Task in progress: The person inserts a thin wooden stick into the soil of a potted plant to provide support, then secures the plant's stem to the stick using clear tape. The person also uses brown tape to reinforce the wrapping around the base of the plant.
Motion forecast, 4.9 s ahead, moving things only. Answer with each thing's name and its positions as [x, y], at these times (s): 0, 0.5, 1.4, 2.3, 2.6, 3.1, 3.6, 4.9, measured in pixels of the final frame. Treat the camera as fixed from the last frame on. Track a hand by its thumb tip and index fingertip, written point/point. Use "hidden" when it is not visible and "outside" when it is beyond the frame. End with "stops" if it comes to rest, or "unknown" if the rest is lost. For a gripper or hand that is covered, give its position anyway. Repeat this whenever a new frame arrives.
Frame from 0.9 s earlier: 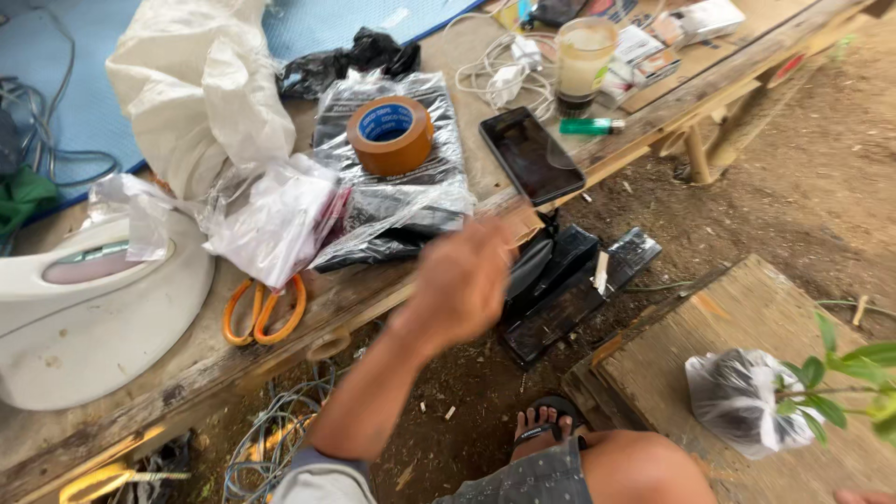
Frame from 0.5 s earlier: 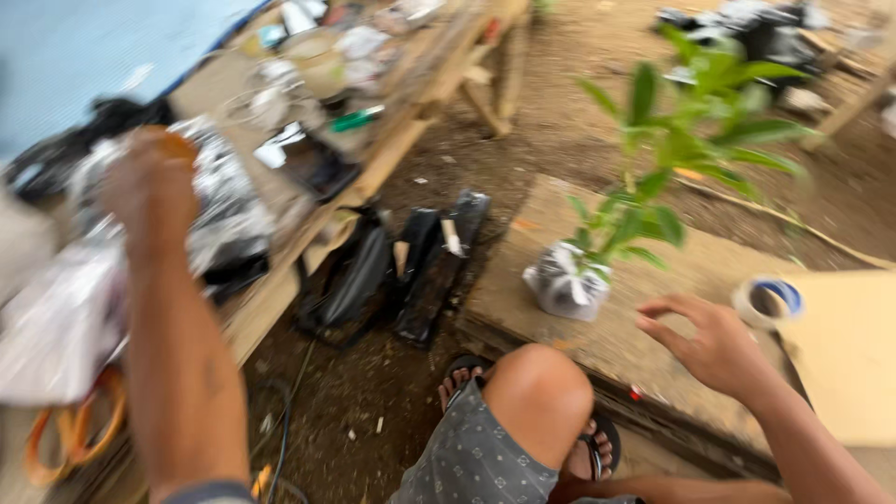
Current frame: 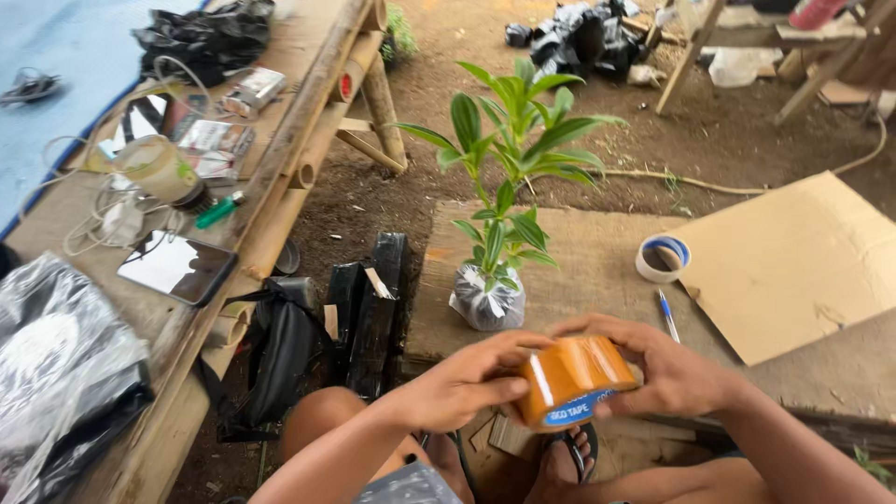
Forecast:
brown packing tape roll: [575, 379] [597, 381] [588, 389] [543, 355] [518, 367] [456, 386] [506, 403] [497, 408]
leafy plant with plastic-wrapped base: [497, 224] [493, 232] [501, 226] [523, 230] [523, 230] [527, 229] [520, 232] [523, 251]
left hand: [522, 386]/[549, 342] [478, 296]/[458, 259] [467, 290]/[468, 276] [517, 345]/[517, 330] [491, 340]/[496, 339] [440, 340]/[441, 344] [502, 351]/[500, 356] [493, 362]/[491, 362]
right hand: [594, 419]/[564, 342] [615, 423]/[607, 376] [613, 432]/[602, 386] [548, 410]/[550, 342] [527, 412]/[521, 361] [505, 310]/[490, 291] [530, 334]/[519, 326] [548, 342]/[519, 315]

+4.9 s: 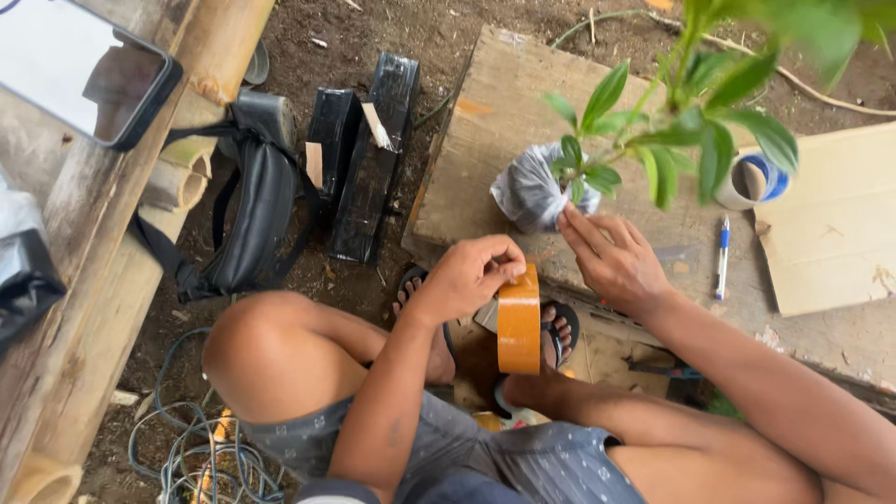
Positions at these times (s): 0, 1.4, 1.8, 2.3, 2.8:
brown packing tape roll: [518, 322] [550, 309] [566, 301] [618, 248] [641, 293]
leafy plant with plastic-wrapped base: [609, 140] [604, 114] [619, 117] stops
black smartphone: [77, 70] [77, 70] [77, 70] [66, 49] [514, 300]
left hand: [523, 269]/[518, 267] [557, 262]/[558, 260] [549, 260]/[546, 254] [194, 100]/[148, 55] [493, 376]/[509, 370]
right hand: [584, 253]/[563, 216] [591, 242]/[578, 204] [576, 311]/[572, 292] [596, 263]/[598, 247] [625, 294]/[518, 271]

